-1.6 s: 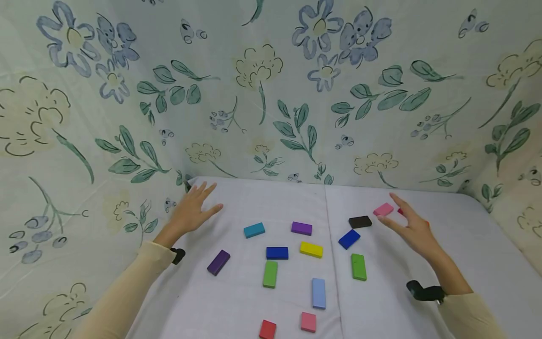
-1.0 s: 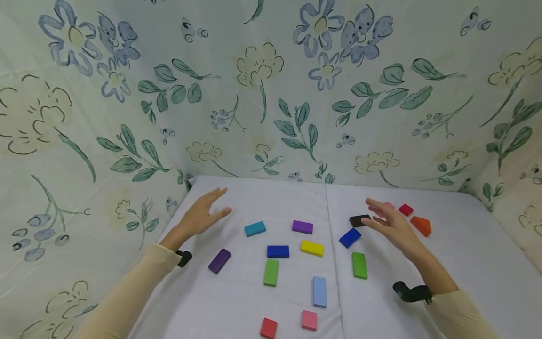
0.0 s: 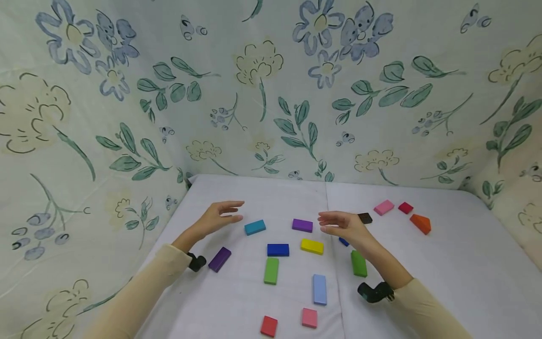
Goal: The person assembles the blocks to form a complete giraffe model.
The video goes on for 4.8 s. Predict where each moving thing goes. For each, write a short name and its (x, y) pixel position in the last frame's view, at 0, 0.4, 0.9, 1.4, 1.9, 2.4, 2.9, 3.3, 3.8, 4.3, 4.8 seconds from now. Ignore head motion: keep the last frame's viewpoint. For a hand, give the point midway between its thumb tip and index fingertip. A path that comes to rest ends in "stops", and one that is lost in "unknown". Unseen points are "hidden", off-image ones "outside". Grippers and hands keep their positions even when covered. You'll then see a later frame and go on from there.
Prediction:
teal rectangular block: (255, 227) (255, 227) (255, 227) (255, 227) (255, 227) (256, 227) (259, 227) (263, 228) (269, 231) (275, 233) (280, 233)
left hand: (246, 210) (252, 217) (253, 222) (254, 226) (254, 229) (254, 230) (256, 231) (262, 232) (268, 233) (274, 234) (278, 234)
right hand: (325, 222) (308, 233) (297, 243) (295, 246) (292, 249) (291, 250) (291, 251) (291, 250) (292, 250) stops

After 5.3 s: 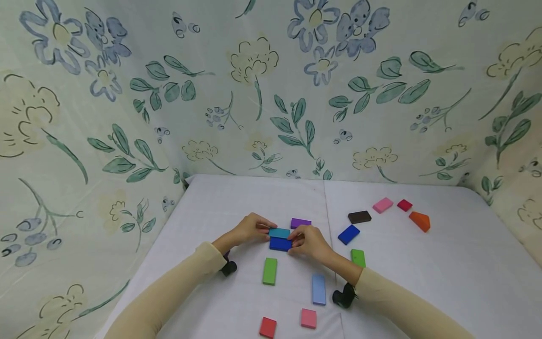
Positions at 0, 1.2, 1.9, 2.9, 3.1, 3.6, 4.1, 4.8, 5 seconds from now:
right hand: (293, 247) (294, 247) (293, 247) (302, 231) (307, 225) (314, 223) (312, 225) stops

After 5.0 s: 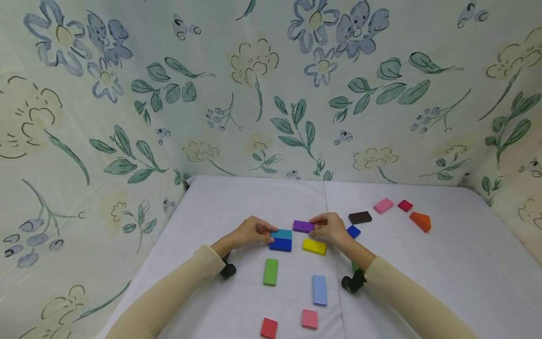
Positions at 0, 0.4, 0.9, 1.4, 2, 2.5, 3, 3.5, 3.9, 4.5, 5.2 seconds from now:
bright purple rectangular block: (303, 226) (305, 230) (305, 233) (304, 235) stops
right hand: (314, 229) (316, 232) (317, 235) (316, 237) (314, 238) (314, 238) (314, 239) (319, 232) (324, 239) (324, 254) (323, 255)

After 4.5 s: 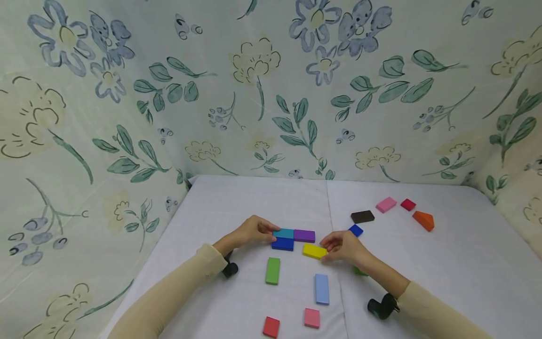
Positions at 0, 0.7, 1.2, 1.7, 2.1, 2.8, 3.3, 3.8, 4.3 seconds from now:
yellow rectangular block: (315, 251) (314, 251) (312, 249) (312, 247) (309, 246) (306, 246) stops
right hand: (326, 254) (325, 254) (324, 252) (324, 250) (322, 248) (319, 247) stops

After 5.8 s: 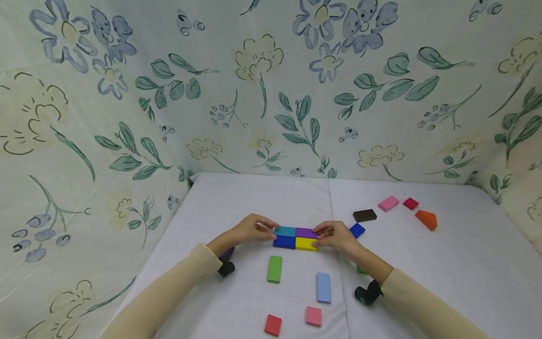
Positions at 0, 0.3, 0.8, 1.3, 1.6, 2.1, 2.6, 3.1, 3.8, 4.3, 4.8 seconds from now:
light green rectangular block: (274, 269) (274, 269) (274, 269) (274, 269) (274, 269) (275, 269) (275, 267) (276, 263) (276, 259) stops
left hand: (282, 234) (280, 241) (275, 260) (275, 269) (275, 272) (276, 274) (277, 273) (277, 270) (278, 265) stops

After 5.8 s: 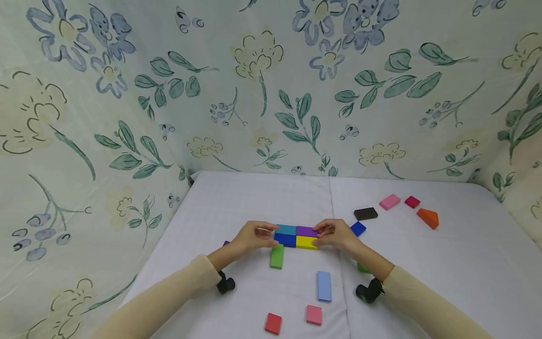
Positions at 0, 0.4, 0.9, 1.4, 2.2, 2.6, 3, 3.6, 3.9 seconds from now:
right hand: (318, 237) (318, 237) (318, 238) (323, 233) (332, 276) (334, 290) (334, 297) stops

